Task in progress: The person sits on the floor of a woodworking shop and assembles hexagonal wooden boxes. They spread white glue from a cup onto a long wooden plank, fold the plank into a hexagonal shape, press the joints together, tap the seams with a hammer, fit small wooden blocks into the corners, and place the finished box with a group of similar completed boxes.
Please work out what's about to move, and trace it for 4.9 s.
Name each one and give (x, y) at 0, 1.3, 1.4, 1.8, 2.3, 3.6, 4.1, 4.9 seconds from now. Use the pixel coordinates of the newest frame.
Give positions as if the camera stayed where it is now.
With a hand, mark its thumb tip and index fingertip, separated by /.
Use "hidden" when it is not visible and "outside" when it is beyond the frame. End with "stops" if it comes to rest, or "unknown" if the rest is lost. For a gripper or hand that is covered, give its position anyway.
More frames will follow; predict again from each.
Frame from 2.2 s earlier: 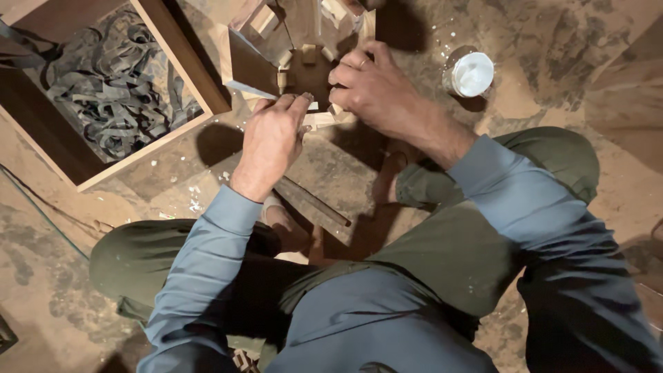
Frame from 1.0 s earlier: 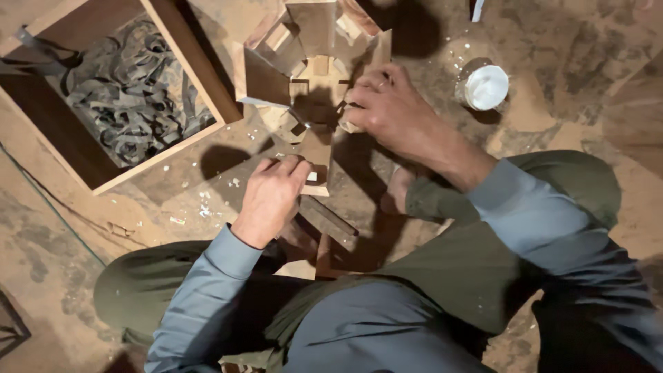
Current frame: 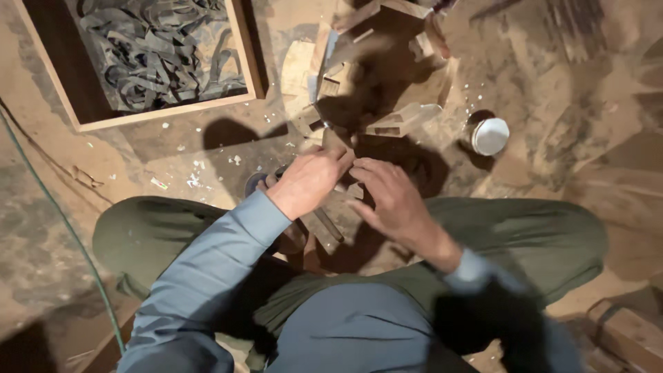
polygonal wooden box assembly: (383, 67) (383, 67) (383, 67) (383, 67) (383, 67) (383, 67) (383, 67) (375, 43)
wooden plank with white block: (340, 161) (338, 193) (337, 199) (334, 213) (316, 201) (301, 164) (296, 129) (313, 114)
wooden side plank: (323, 57) (323, 57) (323, 57) (323, 57) (323, 57) (329, 54) (335, 47) (341, 40)
left hand: (334, 179)/(346, 163) (214, 86)/(207, 75) (227, 93)/(225, 81) (331, 186)/(341, 162) (262, 97)/(239, 75) (253, 84)/(227, 60) (253, 72)/(230, 49) (248, 63)/(238, 43)
right hand: (350, 204)/(354, 173) (354, 214)/(358, 188) (352, 220)/(357, 196) (347, 232)/(351, 207) (334, 222)/(337, 194) (328, 186)/(337, 164) (313, 129)/(320, 98) (325, 112)/(344, 84)

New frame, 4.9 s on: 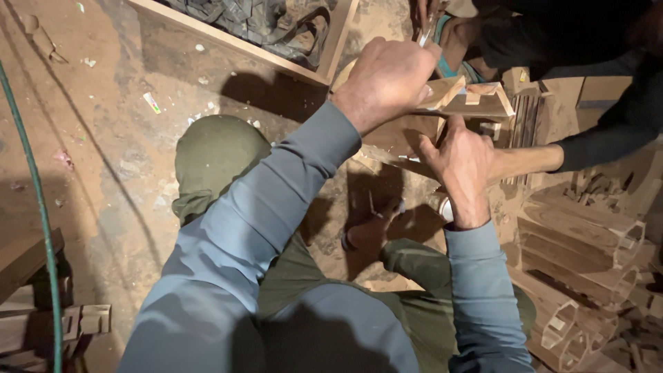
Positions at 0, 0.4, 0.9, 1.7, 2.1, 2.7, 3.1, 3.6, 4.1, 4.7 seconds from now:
wooden plank with white block: (406, 137) (408, 137) (405, 145) (415, 137) (412, 137) (415, 124) stops
left hand: (422, 80)/(425, 61) (424, 78)/(430, 60) (425, 89)/(424, 60) (424, 86)/(428, 77) (426, 89)/(433, 79) (454, 63)/(459, 33) (442, 64)/(443, 61) (448, 63)/(452, 58) (447, 62)/(454, 55) (447, 65)/(451, 60)
right hand: (421, 141)/(446, 130) (424, 140)/(448, 132) (418, 155)/(446, 153) (431, 139)/(457, 131) (430, 132)/(455, 120) (428, 131)/(454, 119) (425, 132)/(451, 119) (424, 127)/(448, 114) (427, 126)/(450, 115) (429, 130)/(452, 119)

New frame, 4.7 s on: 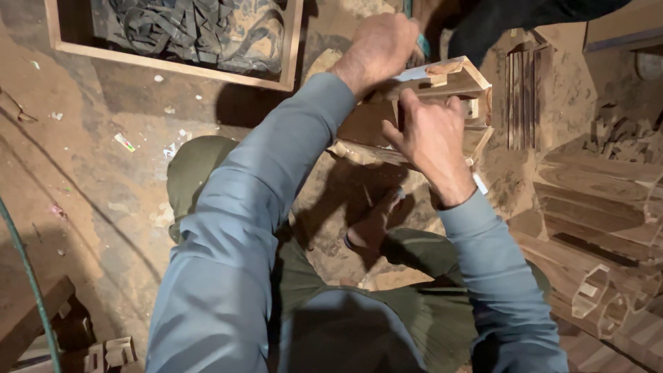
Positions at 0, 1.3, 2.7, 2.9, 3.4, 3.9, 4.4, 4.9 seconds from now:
polygonal wooden box assembly: (440, 104) (441, 112) (429, 112) stops
wooden plank with white block: (371, 121) (366, 107) (368, 120) (367, 121) (368, 123) (378, 128) (378, 129) (378, 134)
left hand: (400, 49)/(403, 42) (369, 50)/(368, 38) (393, 49)/(396, 36) (398, 64)/(400, 42) (399, 69)/(399, 48) (401, 96)/(392, 64) (408, 88)/(396, 62) (407, 76)/(396, 70)
right hand: (385, 125)/(407, 110) (367, 106)/(382, 105) (383, 114)/(406, 120) (384, 114)/(404, 118) (384, 120)/(402, 119) (385, 155)/(408, 118) (379, 157)/(398, 126) (378, 161)/(397, 129)

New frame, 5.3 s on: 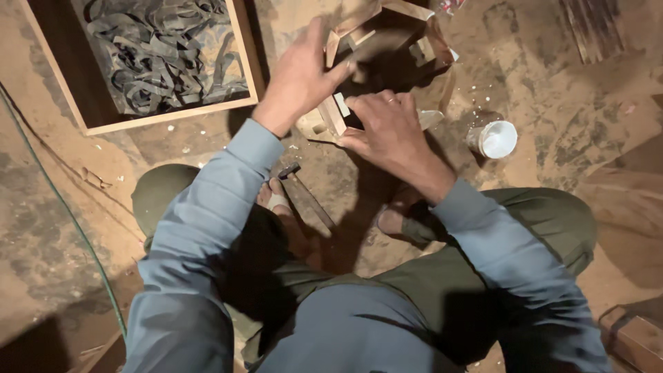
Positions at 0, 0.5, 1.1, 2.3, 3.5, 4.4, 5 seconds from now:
wooden side plank: (331, 50) (324, 63) (326, 63) (327, 55) (327, 56) (331, 62) (324, 57)
left hand: (348, 68)/(327, 22) (330, 121)/(332, 38) (325, 120)/(336, 26) (334, 145)/(341, 49) (339, 150)/(344, 50) (340, 149)/(353, 56) (264, 53)/outside
right hand: (343, 144)/(350, 101) (422, 51)/(419, 14) (423, 56)/(415, 24) (405, 152)/(441, 62) (412, 146)/(428, 74) (409, 152)/(425, 72) (403, 151)/(400, 122)

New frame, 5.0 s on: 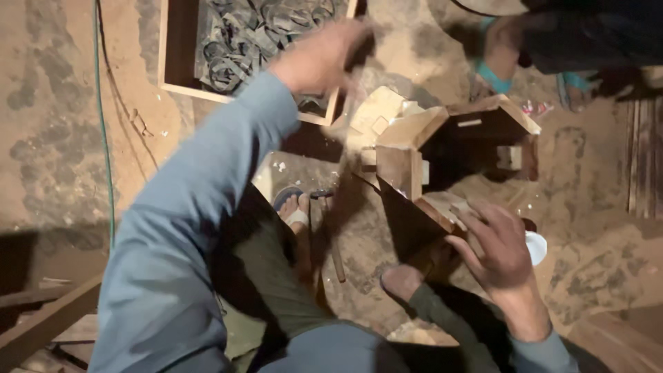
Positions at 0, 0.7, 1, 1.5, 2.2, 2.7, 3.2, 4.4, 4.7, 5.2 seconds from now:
narrow gray rubber band: hidden (302, 72) (304, 37) outside (552, 113) (538, 109) (509, 165) (376, 136) (372, 163) hidden
left hand: (362, 95)/(373, 22) (312, 78)/(300, 72) (304, 26)/(297, 23) outside (470, 102)/(476, 80) (473, 92)/(487, 72) (444, 167)/(455, 144) (354, 185)/(370, 177) (361, 182)/(378, 171) (368, 187)/(385, 169)
right hand: (454, 240)/(465, 215) (505, 222)/(525, 221) (501, 225)/(509, 225) (499, 212)/(528, 185) (581, 160)/(615, 155) (565, 145)/(595, 138) (528, 211)/(549, 197) (432, 221)/(438, 197) (428, 214)/(430, 196) (417, 228)/(417, 211)

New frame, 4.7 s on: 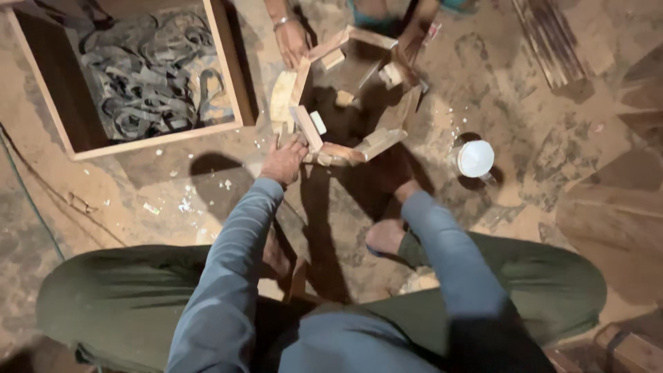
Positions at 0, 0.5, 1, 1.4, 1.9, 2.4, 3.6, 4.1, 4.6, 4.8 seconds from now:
wide gray rubber band: hidden hidden hidden hidden (148, 95) (87, 30) (364, 41) (373, 19) (366, 60) (352, 90)
left hand: (297, 161)/(310, 145) (306, 163)/(315, 141) (309, 162)/(316, 138) (261, 146)/(261, 135) (158, 90)/(142, 79) (61, 4)/(67, 6) (343, 1)/outside (346, 27)/outside (334, 74)/(332, 52) (295, 101)/(293, 79)
right hand: (371, 163)/(365, 147) (366, 180)/(359, 165) (370, 194)/(377, 183) (353, 174)/(353, 145) (334, 227)/(329, 223) (331, 236)/(328, 228) (373, 73)/(383, 16) (390, 54)/(406, 39) (388, 94)/(403, 70) (398, 130)/(402, 96)

